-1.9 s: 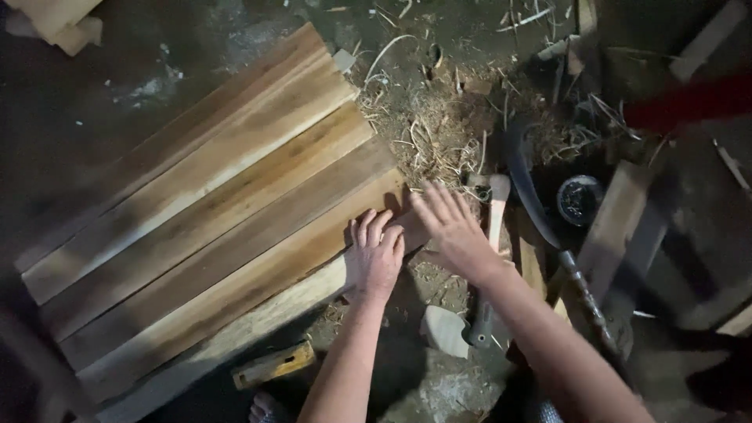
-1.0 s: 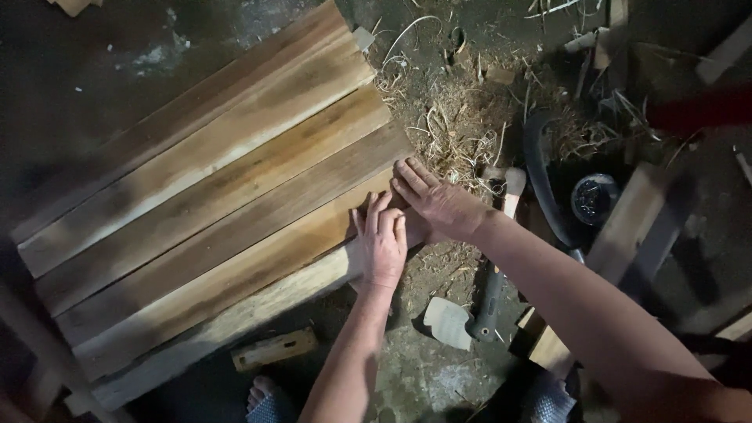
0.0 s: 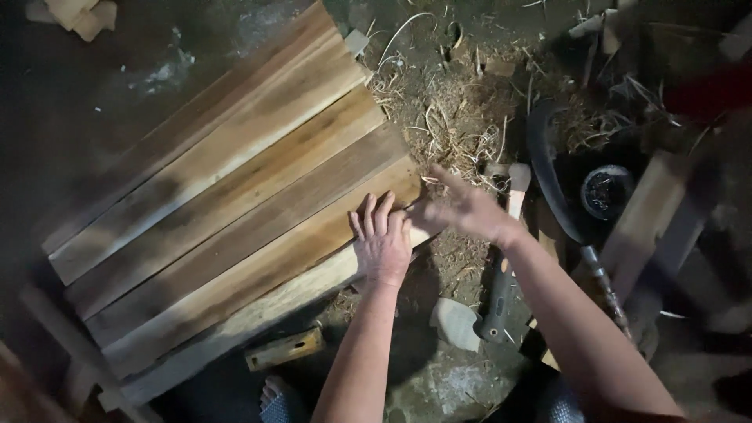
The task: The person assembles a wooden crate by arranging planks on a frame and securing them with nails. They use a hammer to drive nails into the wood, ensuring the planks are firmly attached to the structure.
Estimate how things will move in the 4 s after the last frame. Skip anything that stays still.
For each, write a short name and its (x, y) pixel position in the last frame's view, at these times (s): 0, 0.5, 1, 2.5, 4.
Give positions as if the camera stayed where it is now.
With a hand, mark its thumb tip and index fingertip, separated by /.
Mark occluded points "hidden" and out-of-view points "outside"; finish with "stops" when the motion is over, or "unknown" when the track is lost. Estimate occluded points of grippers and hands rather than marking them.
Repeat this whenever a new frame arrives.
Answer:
right hand: (416, 214)/(423, 167) (410, 179)/(410, 185) (412, 182)/(415, 192) (439, 203)/(431, 193) (493, 265)/(510, 253)

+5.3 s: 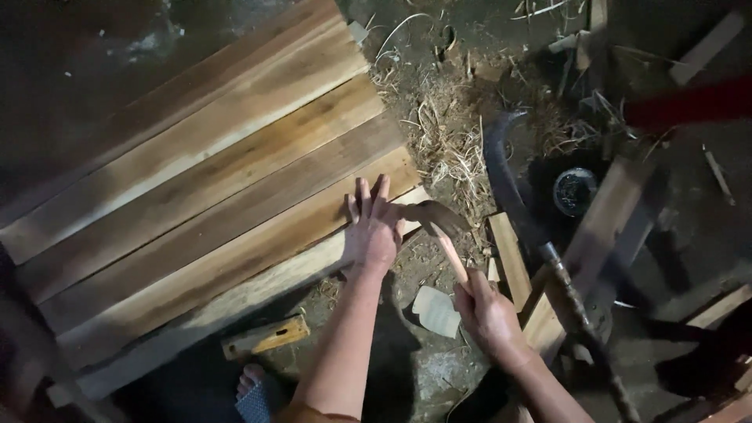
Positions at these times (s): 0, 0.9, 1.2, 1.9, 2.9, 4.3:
left hand: (400, 217)/(400, 213) (407, 212)/(403, 214) (408, 214)/(404, 215) (401, 216)/(392, 196) (396, 228)/(378, 186) (404, 230)/(384, 187)
right hand: (459, 292)/(462, 279) (458, 291)/(467, 263) (458, 291)/(466, 266) (451, 289)/(459, 277) (451, 284)/(453, 272) (462, 292)/(475, 265)

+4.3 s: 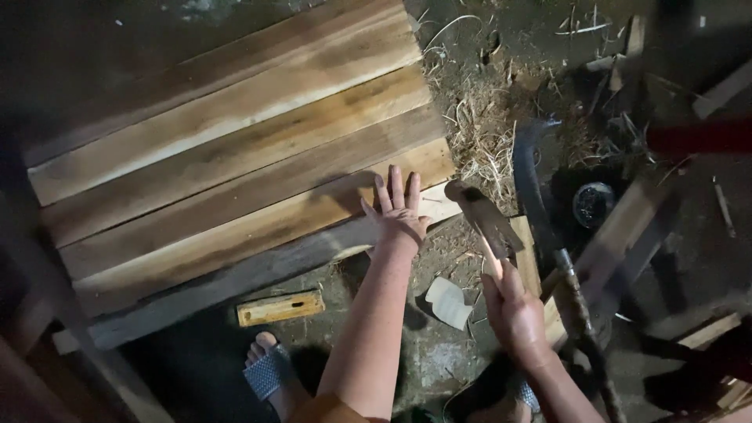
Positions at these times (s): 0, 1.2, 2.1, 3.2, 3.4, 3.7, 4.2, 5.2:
claw hammer with black grip: (491, 256) (474, 258) (487, 255) (474, 250) (487, 252) (478, 250) (474, 248) (479, 243)
right hand: (484, 281)/(499, 257) (470, 272)/(476, 259) (484, 278)/(498, 257) (469, 261)/(478, 258) (473, 266)/(482, 261) (471, 261)/(477, 248) (472, 261)/(476, 246) (489, 262)/(487, 246)

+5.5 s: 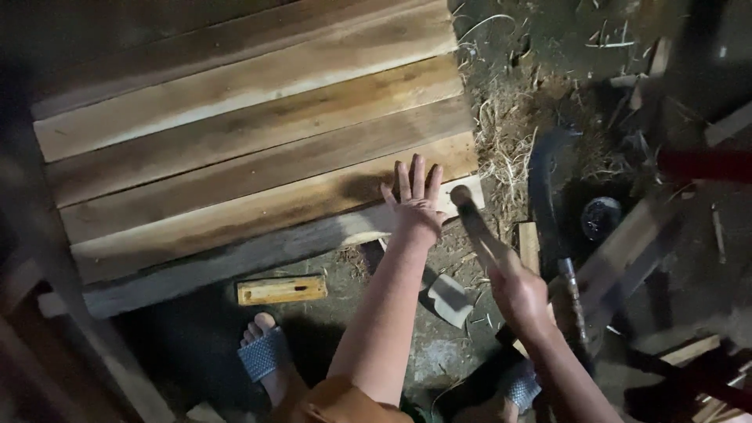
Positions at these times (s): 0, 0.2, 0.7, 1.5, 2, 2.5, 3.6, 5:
claw hammer with black grip: (493, 251) (496, 243) (503, 250) (505, 240) (497, 267) (482, 275) (490, 304) (490, 304)
wooden plank crate panel: (264, 143) (264, 143) (264, 143) (264, 143) (264, 143) (271, 143) (262, 207) (241, 209)
left hand: (445, 213)/(439, 167) (443, 214)/(438, 169) (441, 211)/(438, 168) (437, 210)/(436, 167) (432, 224)/(443, 179) (414, 209)/(437, 173) (352, 333)/(379, 278) (266, 333)/(273, 316)
right hand: (489, 269)/(496, 257) (490, 261)/(498, 250) (492, 269)/(502, 258) (491, 256)/(501, 244) (482, 280)/(495, 269) (460, 281)/(474, 276) (437, 249)/(427, 252) (395, 100)/(403, 98)

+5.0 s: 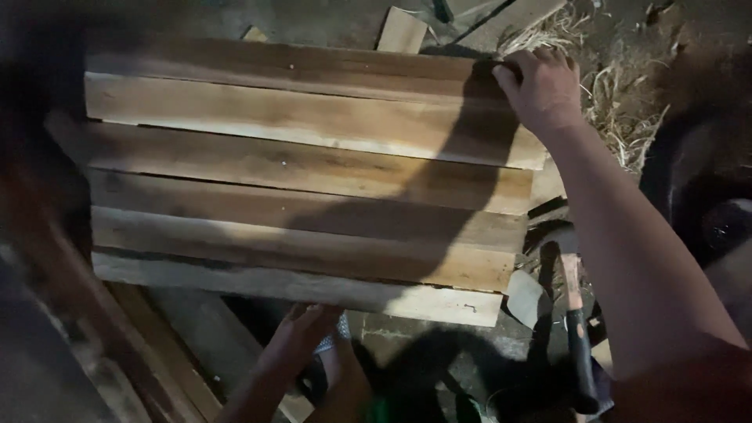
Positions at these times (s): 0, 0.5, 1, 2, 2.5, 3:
wooden plank crate panel: (308, 182) (353, 162) (392, 126) (377, 117) (368, 108) (334, 103)
left hand: (332, 315)/(339, 298) (310, 267)/(314, 258) (321, 243)/(300, 224) (358, 261)/(350, 249) (353, 259)/(342, 249) (316, 255)/(310, 241)
right hand: (500, 67)/(508, 65) (586, 91)/(595, 112) (600, 197)/(603, 178) (455, 283)/(449, 307) (452, 282)/(444, 305) (421, 284)/(413, 310)

